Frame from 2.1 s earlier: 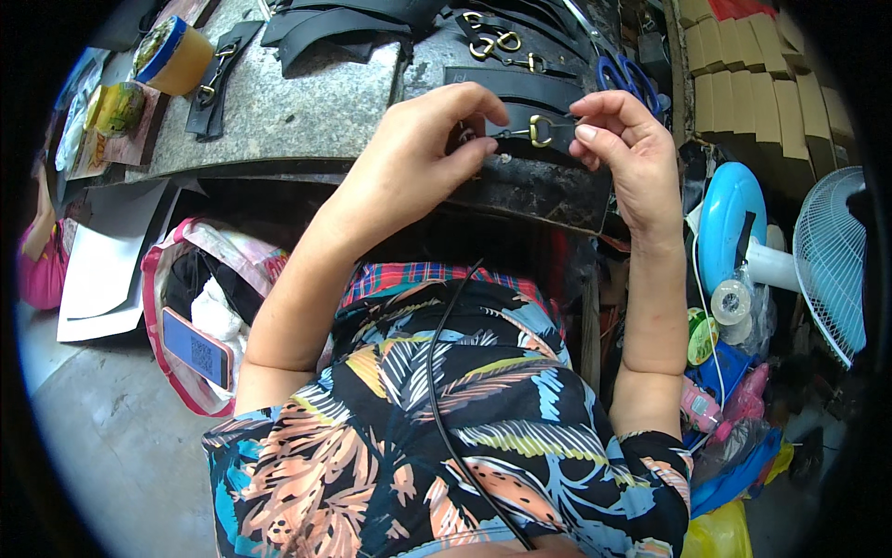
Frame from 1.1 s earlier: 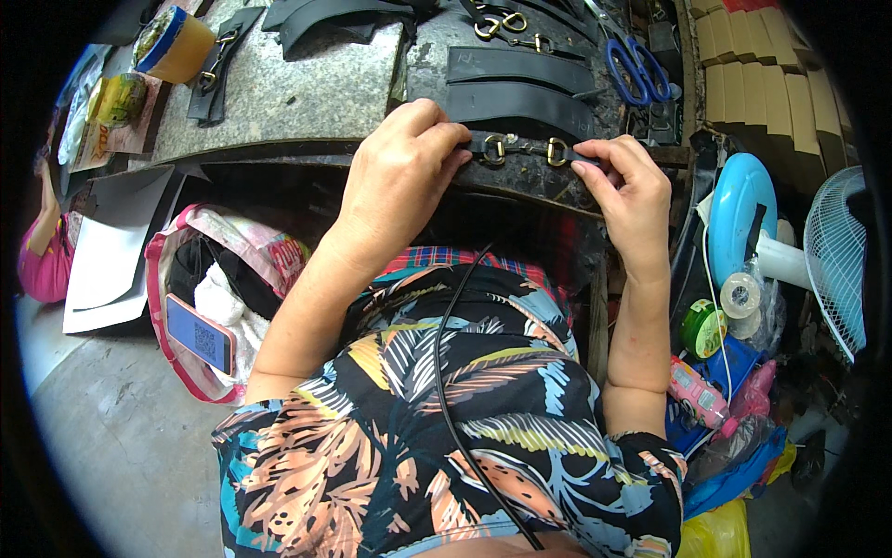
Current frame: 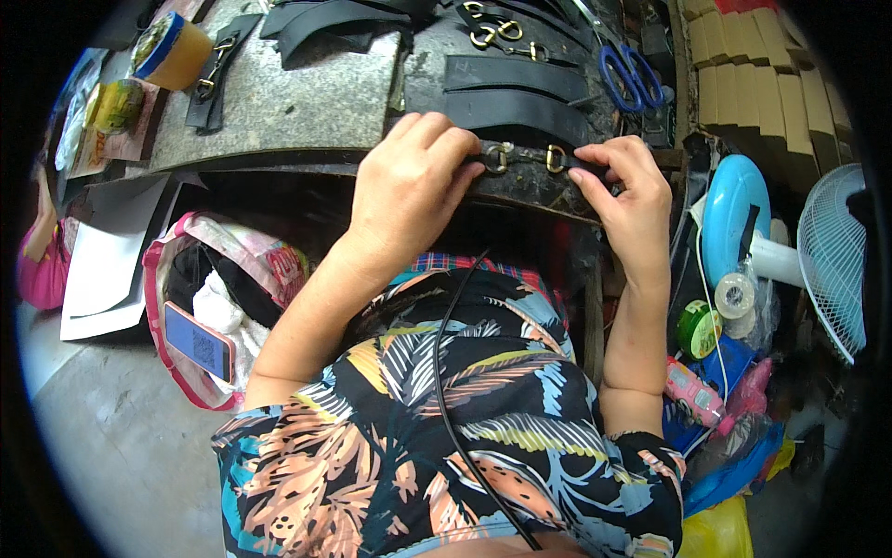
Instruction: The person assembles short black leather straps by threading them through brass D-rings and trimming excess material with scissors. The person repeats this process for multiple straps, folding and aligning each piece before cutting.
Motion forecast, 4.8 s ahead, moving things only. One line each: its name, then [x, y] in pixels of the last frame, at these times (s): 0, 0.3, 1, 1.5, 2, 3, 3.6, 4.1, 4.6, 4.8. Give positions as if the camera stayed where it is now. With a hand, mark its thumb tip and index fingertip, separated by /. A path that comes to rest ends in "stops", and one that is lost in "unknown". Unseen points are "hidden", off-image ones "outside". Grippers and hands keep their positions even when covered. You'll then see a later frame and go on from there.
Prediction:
wide black leather strip: [517, 113] [517, 113] [518, 119] [501, 119] [507, 119] [498, 125] [494, 118] [468, 106] [513, 106] [507, 116]
blue-handled scissors: [608, 40] [608, 40] [604, 37] [613, 155] [548, 227] [547, 228] [558, 229] [590, 215] [580, 209] [577, 208]
left hand: [471, 165]/[474, 142] [456, 154]/[462, 115] [455, 129]/[445, 102] [467, 120]/[463, 104] [471, 121]/[468, 105] [478, 113]/[480, 121] [466, 111]/[467, 114] [413, 106]/[405, 90] [501, 116]/[504, 87] [503, 107]/[503, 90]
right hand: [579, 169]/[587, 155] [548, 151]/[555, 141] [619, 82]/[635, 65] [608, 236]/[605, 209] [569, 273]/[549, 279] [546, 287]/[555, 280] [561, 284]/[572, 283] [605, 247]/[587, 272] [593, 236]/[578, 265] [585, 241]/[575, 264]

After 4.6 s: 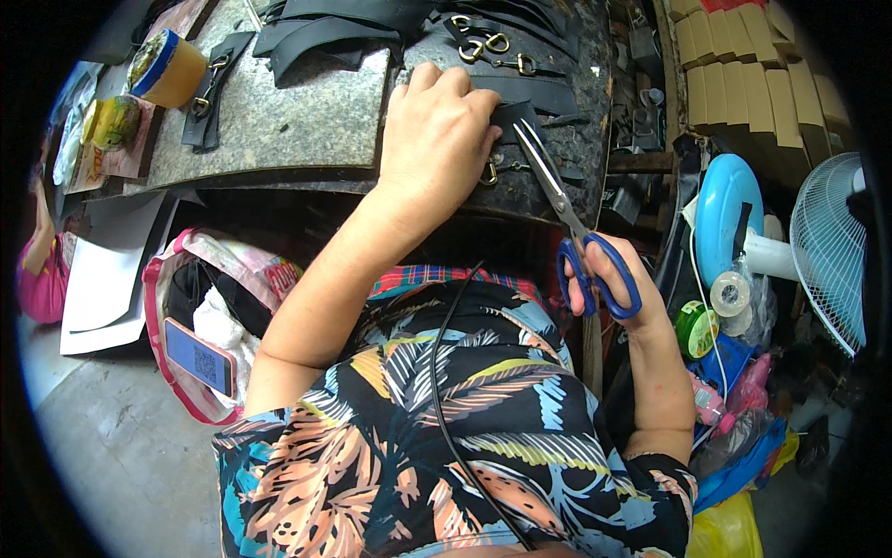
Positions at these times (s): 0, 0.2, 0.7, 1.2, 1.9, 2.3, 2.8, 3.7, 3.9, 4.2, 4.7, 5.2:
wide black leather strip: [502, 119] [496, 128] [461, 122] [484, 114] [474, 101] [479, 109] [485, 114] [405, 78] [306, 57] [500, 108] [509, 126] [479, 125]
blue-handled scissors: [570, 218] [567, 217] [581, 216] [567, 230] [550, 227] [555, 222] [553, 219] [609, 172] [614, 86] [574, 46] stops
left hand: [490, 129]/[492, 100] [491, 120]/[492, 103] [484, 97]/[485, 91] [490, 110]/[496, 58] [469, 97]/[476, 97] [476, 105]/[484, 113] [482, 106]/[484, 126] [397, 76]/[401, 56] [297, 44]/[340, 10] [488, 108]/[486, 85] [479, 130]/[478, 90] [458, 167]/[453, 151]
right hand: [584, 244]/[570, 272] [576, 249]/[568, 272] [599, 269]/[578, 275] [603, 299]/[569, 292] [579, 286]/[548, 287] [570, 280]/[553, 281] [543, 283]/[559, 277] [593, 241]/[611, 230] [621, 125]/[633, 122] [588, 66]/[607, 56] [553, 120]/[571, 135] [560, 183]/[570, 164]

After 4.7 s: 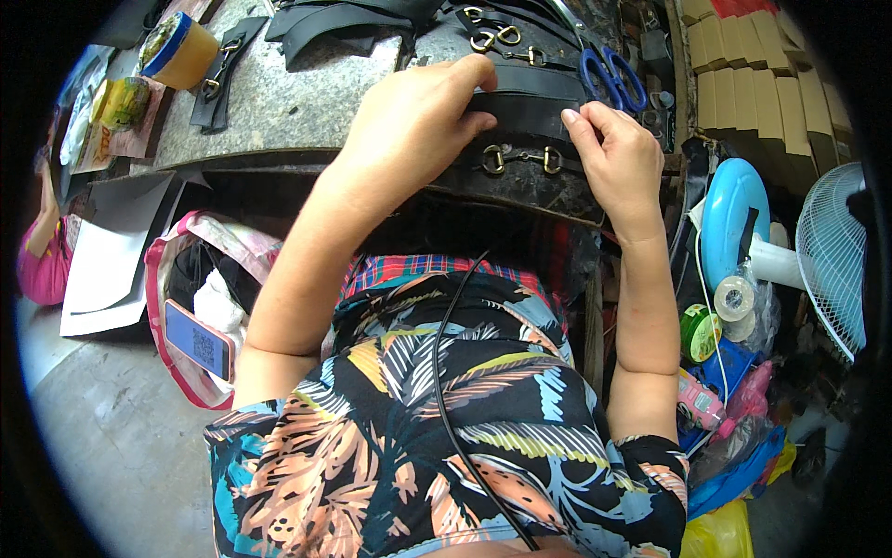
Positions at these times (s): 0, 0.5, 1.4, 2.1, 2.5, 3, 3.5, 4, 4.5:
narrow black strap with brass D-ring buckle: [523, 156] [522, 156] [499, 105] [458, 89] [496, 95] [487, 116] [498, 124] [505, 108] [495, 88]
wide black leather strip: [519, 114] [489, 112] stops
blue-handled scissors: [588, 42] [588, 42] [588, 42] [588, 42] [588, 42] [588, 42] [588, 42] [587, 41] [623, 95]
left hand: [488, 119]/[488, 80] [466, 155]/[462, 138] [450, 104]/[450, 85] [446, 99]/[452, 79] [456, 95]/[455, 93] [474, 101]/[478, 111] [493, 119]/[495, 120] [461, 107]/[466, 107] [452, 107]/[457, 106]
right hand: [562, 113]/[580, 130] [568, 177]/[578, 157] [565, 100]/[565, 89] [467, 110]/[471, 88] [486, 102]/[495, 88] [500, 112]/[500, 102] [507, 120]/[506, 114] [617, 97]/[630, 79] [619, 191]/[611, 142]

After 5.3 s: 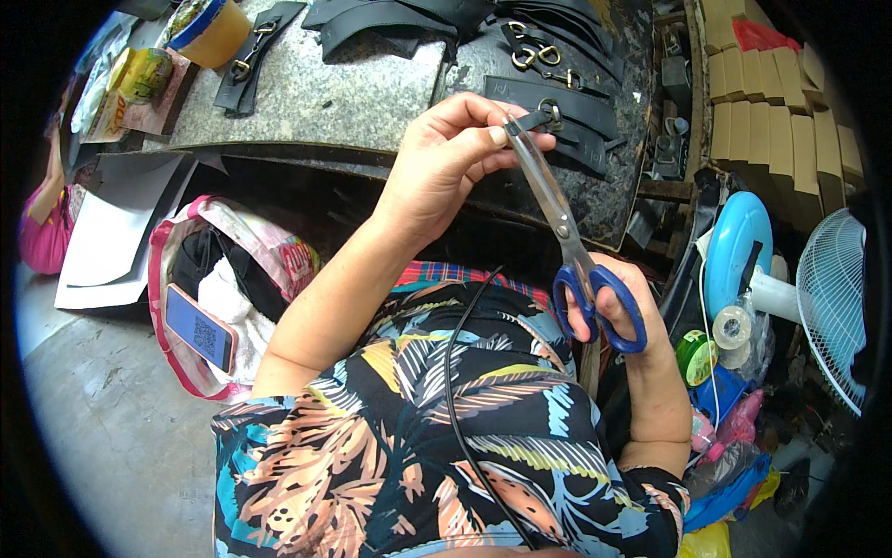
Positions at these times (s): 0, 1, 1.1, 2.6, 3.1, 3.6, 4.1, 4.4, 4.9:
narrow black strap with brass D-ring buckle: [549, 116] [525, 165] [524, 168] [559, 132] [562, 136] [560, 139] [559, 143] [566, 141] [580, 138]
wide black leather strip: [557, 141] [557, 141] [557, 141] [525, 120] [523, 119] [528, 117] [535, 124] [526, 114] [512, 130]
blue-handled scissors: [566, 232] [642, 87] stops
left hand: [500, 126]/[510, 120] [504, 156]/[513, 161] [504, 159]/[513, 164] [508, 129]/[504, 95] [511, 129]/[508, 86] [519, 135]/[515, 91] [514, 140]/[513, 101] [513, 126]/[501, 90] [514, 148]/[512, 122]
right hand: [600, 296]/[570, 297] [529, 179]/[534, 141] [531, 176]/[534, 142] [515, 131]/[524, 121] [518, 127]/[521, 116] [524, 128]/[524, 121] [517, 125]/[529, 114] [520, 127]/[524, 120] [528, 129]/[526, 116]

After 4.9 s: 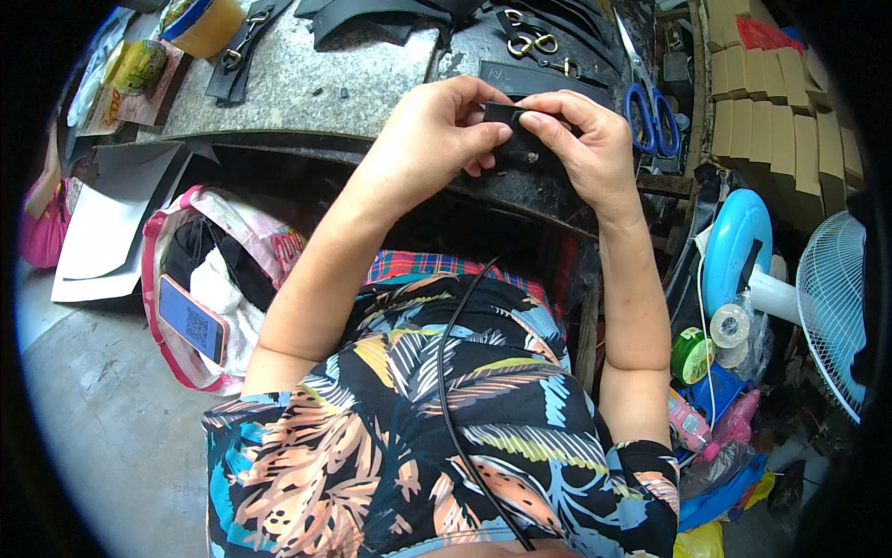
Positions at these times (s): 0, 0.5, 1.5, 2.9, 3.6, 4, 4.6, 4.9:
narrow black strap with brass D-ring buckle: [577, 127] [591, 125] [554, 135] hidden [533, 155] [534, 156] hidden hidden
wide black leather strip: [507, 119] [521, 123] [531, 112] stops
left hand: [509, 136]/[508, 110] [504, 120]/[501, 118] [515, 127]/[508, 120] [511, 118]/[511, 103] [512, 110]/[514, 104] [518, 108]/[519, 103] [509, 102]/[519, 106] [516, 111]/[522, 107]
right hand: [524, 118]/[522, 105] [540, 109]/[547, 100] [515, 115]/[526, 100] [525, 119]/[529, 113] [528, 113]/[530, 105] [529, 116]/[542, 103] stops

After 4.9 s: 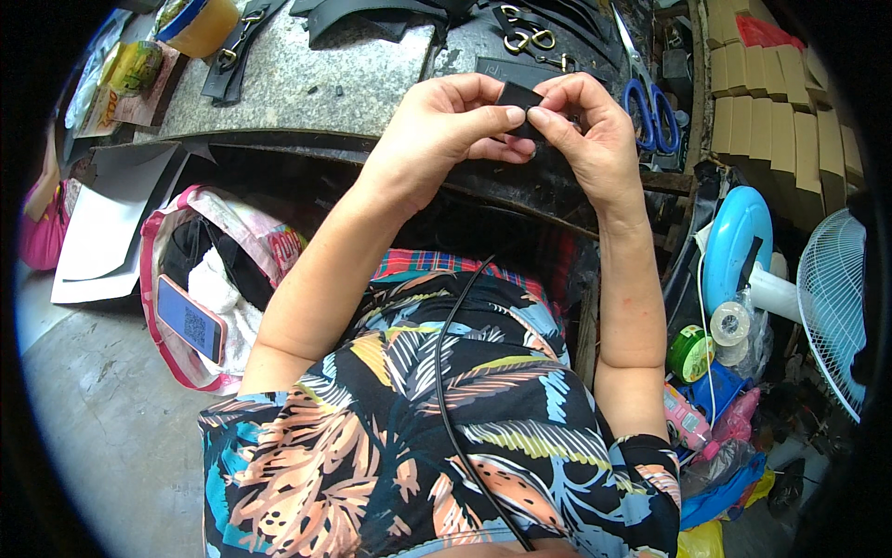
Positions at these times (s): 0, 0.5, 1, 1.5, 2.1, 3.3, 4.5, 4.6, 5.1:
narrow black strap with brass D-ring buckle: hidden hidden hidden hidden hidden [557, 138] [549, 100] [548, 102] [539, 138]
wide black leather strip: [523, 105] [527, 103] [533, 98] [533, 94] [540, 98] [528, 120] [553, 106] [545, 108] [517, 118]
left hand: [513, 107]/[519, 103] [516, 117]/[512, 105] [533, 104]/[528, 82] [526, 97]/[526, 80] [521, 115]/[519, 99] [517, 104]/[523, 103] [523, 92]/[529, 98] [527, 97]/[531, 102] [495, 102]/[508, 109]
right hand: [528, 111]/[536, 103] [521, 103]/[534, 102] [543, 94]/[545, 104] [539, 103]/[541, 102] [533, 101]/[542, 104] [541, 102]/[530, 90] [560, 100]/[559, 108] [553, 103]/[554, 110] [541, 110]/[535, 108]

